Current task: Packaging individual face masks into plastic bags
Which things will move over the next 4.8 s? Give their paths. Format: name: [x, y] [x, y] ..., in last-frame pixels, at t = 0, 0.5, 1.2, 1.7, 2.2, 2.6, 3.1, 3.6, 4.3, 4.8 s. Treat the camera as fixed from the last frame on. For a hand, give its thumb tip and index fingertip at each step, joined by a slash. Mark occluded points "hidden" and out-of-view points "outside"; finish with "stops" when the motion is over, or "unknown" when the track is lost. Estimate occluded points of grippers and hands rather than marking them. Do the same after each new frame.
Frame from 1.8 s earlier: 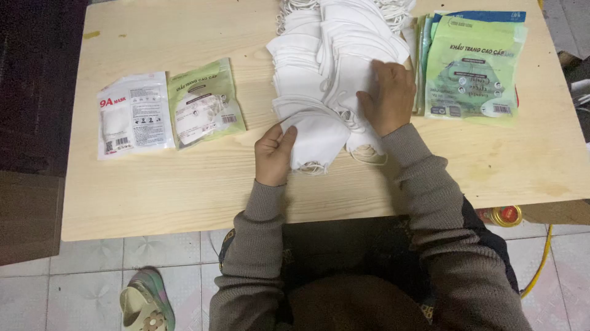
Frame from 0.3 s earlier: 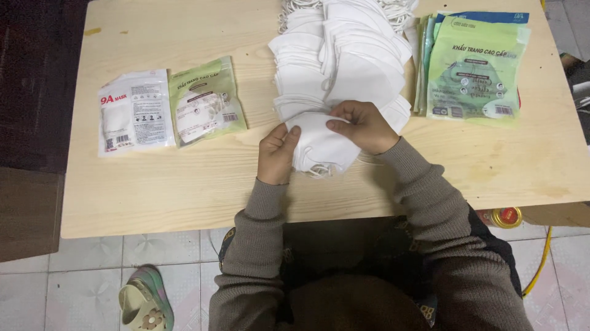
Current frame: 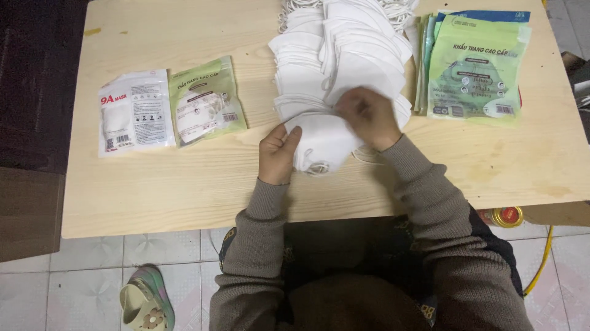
white folded face mask: [367, 78] [364, 87] [357, 95] [325, 141] [323, 139] [324, 139] [321, 139] hidden hidden hidden
white folded face mask: hidden hidden hidden [366, 81] [366, 81] [364, 85] [365, 99] [328, 143] [323, 140] [324, 140]
right hand: [339, 104]/[339, 97] [364, 95]/[374, 67] [386, 73]/[388, 71] [334, 120]/[332, 114] [360, 90]/[364, 79] [365, 99]/[375, 76] [363, 96]/[372, 76] [320, 131]/[323, 126] [367, 94]/[379, 71] [373, 88]/[379, 86]

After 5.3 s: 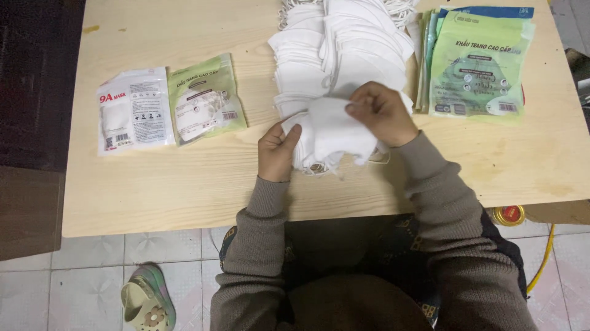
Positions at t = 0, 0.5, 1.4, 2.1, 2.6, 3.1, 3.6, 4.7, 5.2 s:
stack of white face masks: [309, 143] [321, 143] [326, 140] [326, 141] [319, 143] [325, 143] [327, 141] [328, 145] [323, 155]
white folded face mask: [340, 130] [327, 140] [330, 138] [329, 139] hidden hidden hidden hidden hidden
white folded face mask: [370, 74] [370, 74] [370, 74] [364, 85] [356, 109] [331, 140] [331, 138] hidden hidden
white folded face mask: hidden hidden hidden hidden hidden [371, 78] [370, 84] [337, 136] [325, 145]
left hand: [294, 130]/[292, 122] [300, 124]/[300, 115] [302, 127]/[300, 115] [303, 128]/[301, 117] [299, 125]/[297, 115] [304, 125]/[301, 115] [302, 129]/[303, 118] [307, 127]/[305, 118] [301, 137]/[299, 129]
right hand: [350, 108]/[351, 101] [331, 123]/[337, 117] [353, 90]/[361, 80] [365, 95]/[377, 70] [370, 86]/[373, 77] [335, 122]/[334, 117] [376, 89]/[395, 60] [349, 117]/[351, 111] [355, 163]/[337, 134]

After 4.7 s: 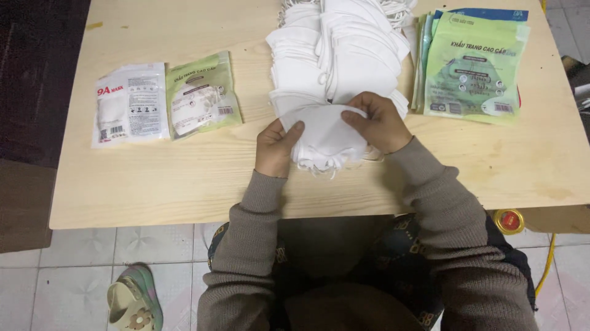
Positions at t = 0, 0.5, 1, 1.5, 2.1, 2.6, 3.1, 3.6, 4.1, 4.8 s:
stack of white face masks: [323, 141] [317, 150] [313, 171] [321, 172] [329, 167] [332, 169] [337, 156] [307, 147] [319, 135] [296, 173]
white folded face mask: [331, 131] [318, 138] hidden hidden hidden hidden hidden hidden hidden hidden
left hand: [301, 122]/[300, 113] [295, 131]/[294, 124] [296, 152]/[291, 138] [284, 148]/[295, 148] [285, 145]/[307, 135] [293, 145]/[310, 133] [283, 125]/[323, 140] [297, 147]/[296, 129] [275, 125]/[288, 114] [262, 125]/[283, 145]
right hand: [343, 113]/[346, 107] [348, 157]/[331, 128] [331, 195]/[313, 156] [330, 180]/[324, 162] [322, 181]/[330, 136] [325, 185]/[332, 141] [348, 161]/[346, 141] [330, 180]/[334, 119] [328, 142]/[340, 125] [315, 178]/[311, 158]

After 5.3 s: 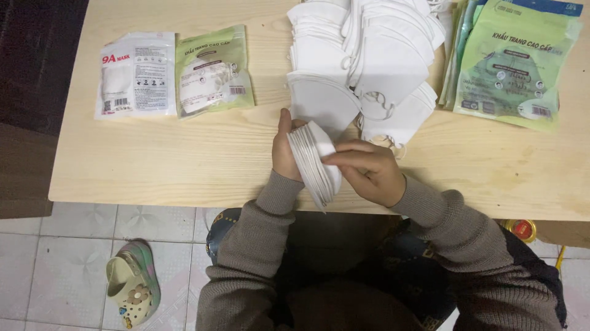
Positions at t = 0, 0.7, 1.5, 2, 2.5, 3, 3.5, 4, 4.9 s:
right hand: [338, 161]/[326, 160] [334, 162]/[323, 150] [330, 169]/[326, 149] [333, 162]/[323, 149] [340, 155]/[330, 139] [335, 165]/[329, 146] [326, 175]/[326, 147] [333, 170]/[327, 148] [336, 162]/[329, 143]

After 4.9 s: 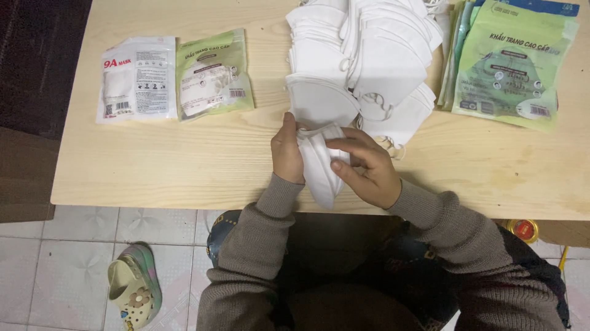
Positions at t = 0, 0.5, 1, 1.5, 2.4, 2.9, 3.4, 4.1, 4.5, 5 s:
stack of white face masks: [322, 164] [330, 168] [337, 158] [339, 153] [344, 151] [241, 107] [188, 115] [186, 134] [334, 173] [352, 148]
light green plastic mask bag: [509, 63] [509, 63] [509, 63] [509, 63] [509, 63] [511, 67] [466, 77] [255, 175] [255, 175] [275, 155]
left hand: [288, 113]/[303, 130] [320, 132]/[315, 128] [336, 178]/[332, 151] [341, 176]/[323, 148] [329, 169]/[330, 149] [264, 136]/[244, 110] [217, 137]/[190, 121] [212, 150]/[197, 140] [318, 194]/[321, 165] [311, 165]/[297, 134]
right hand: [335, 163]/[328, 144] [336, 161]/[334, 136] [366, 163]/[370, 131] [350, 178]/[367, 134] [352, 166]/[362, 134] [470, 124]/[485, 90] [473, 112]/[458, 81] [283, 105]/[268, 101] [334, 183]/[328, 168] [349, 154]/[348, 132]

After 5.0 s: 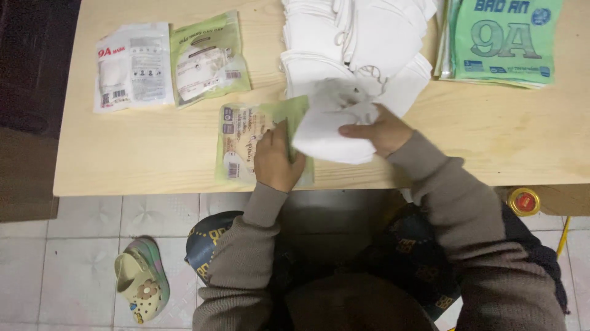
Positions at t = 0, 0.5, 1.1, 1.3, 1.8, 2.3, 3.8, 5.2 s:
stack of white face masks: [336, 127] [298, 148] [296, 150] [296, 150] [296, 155] [299, 159] [318, 196] [318, 157]
light green plastic mask bag: [263, 143] [249, 155] [238, 155] [238, 154] [242, 153] [245, 145] [318, 175] [317, 129]
left hand: [300, 152]/[283, 124] [287, 156]/[272, 139] [262, 162]/[247, 141] [255, 160]/[240, 138] [270, 163]/[261, 130] [279, 156]/[274, 127] [300, 158]/[307, 159] [283, 158]/[273, 138]
right hand: [334, 133]/[331, 112] [295, 148]/[291, 125] [298, 158]/[302, 131] [299, 155]/[307, 129] [287, 155]/[288, 137] [287, 157]/[284, 144] [308, 152]/[298, 152] [348, 99]/[350, 81]

